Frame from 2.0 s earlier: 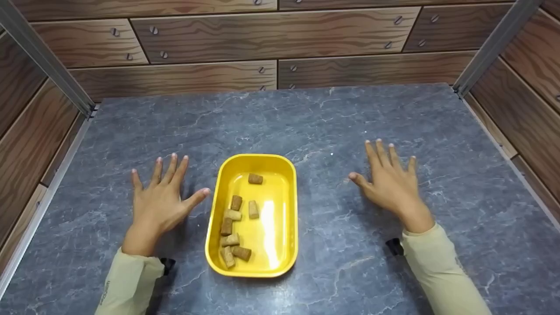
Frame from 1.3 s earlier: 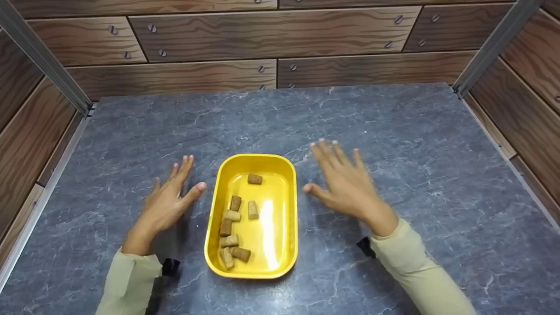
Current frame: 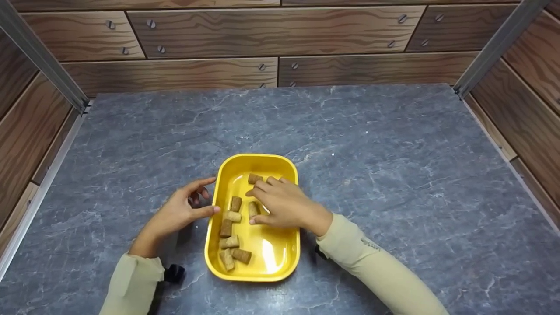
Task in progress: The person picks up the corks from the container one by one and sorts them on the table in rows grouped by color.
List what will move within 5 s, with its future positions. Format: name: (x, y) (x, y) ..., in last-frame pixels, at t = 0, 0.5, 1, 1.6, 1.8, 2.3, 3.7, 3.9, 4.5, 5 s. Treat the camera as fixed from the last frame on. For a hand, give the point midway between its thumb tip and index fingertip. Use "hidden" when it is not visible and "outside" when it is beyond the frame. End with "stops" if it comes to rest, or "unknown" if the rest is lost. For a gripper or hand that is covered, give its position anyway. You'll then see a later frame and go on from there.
light tan cork: (253, 209) (253, 209) (253, 211) (249, 208) (250, 205) (291, 168) (319, 187) stops
right hand: (258, 211) (262, 213) (263, 213) (259, 210) (260, 208) (300, 175) (328, 190) (328, 190) (323, 183) (294, 199)

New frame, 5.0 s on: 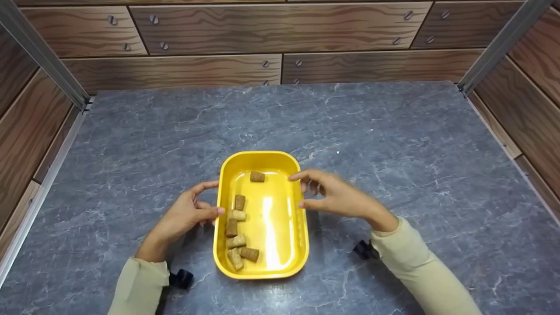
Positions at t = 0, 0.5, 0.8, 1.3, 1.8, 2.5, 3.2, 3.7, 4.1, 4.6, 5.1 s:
dark brown cork: (249, 254) (249, 254) (249, 254) (249, 254) (249, 254) (277, 223) (325, 219) (330, 236) stops
right hand: (301, 197) (268, 225) (259, 243) (262, 250) (261, 254) (287, 227) (333, 224) (337, 239) (338, 242) (338, 241) (331, 228)

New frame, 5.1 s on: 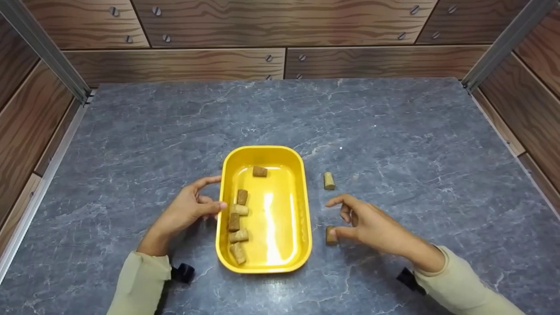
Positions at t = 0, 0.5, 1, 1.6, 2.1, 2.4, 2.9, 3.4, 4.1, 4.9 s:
light tan cork: (237, 254) (237, 254) (237, 254) (237, 254) (237, 254) (238, 254) (245, 255) (246, 255) (278, 205) (348, 165)
right hand: (333, 223) (305, 218) (266, 236) (251, 252) (250, 256) (251, 254) (256, 256) (259, 253) (291, 211) (357, 175)

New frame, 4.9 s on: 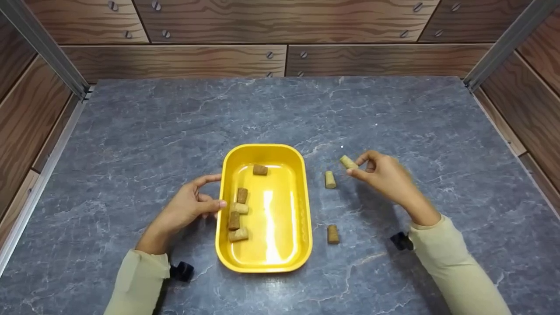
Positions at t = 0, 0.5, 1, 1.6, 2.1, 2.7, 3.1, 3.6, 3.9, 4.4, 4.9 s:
light tan cork: (349, 164) (354, 174) (353, 179) (354, 180) (354, 178) (352, 177) stops
right hand: (358, 174) (364, 183) (364, 187) (361, 182) (358, 181) (357, 182) (355, 175) (330, 181) (314, 185) (265, 215) (252, 231)

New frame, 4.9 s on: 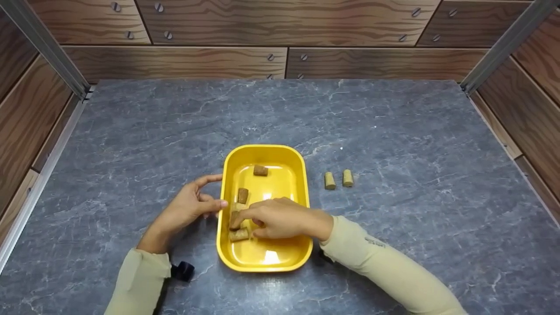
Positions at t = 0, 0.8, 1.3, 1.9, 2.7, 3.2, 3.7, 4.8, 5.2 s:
light tan cork: (239, 234) (239, 239) (246, 238) (265, 215) (340, 172) (379, 165) (378, 171) (370, 180) (369, 180)
right hand: (252, 232) (251, 240) (254, 240) (275, 219) (347, 180) (384, 172) (382, 177) (375, 184) (374, 184)

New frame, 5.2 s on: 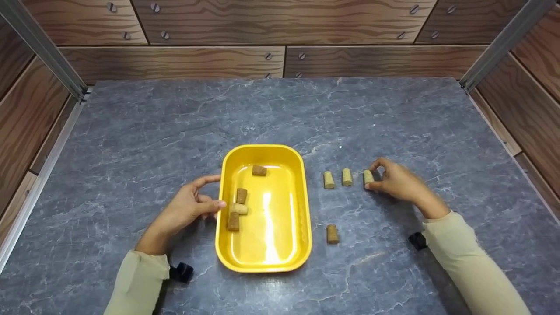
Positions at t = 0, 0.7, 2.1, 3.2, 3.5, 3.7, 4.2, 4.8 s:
right hand: (374, 183) (371, 178) (274, 201) (243, 222) (241, 226) (241, 227) stops

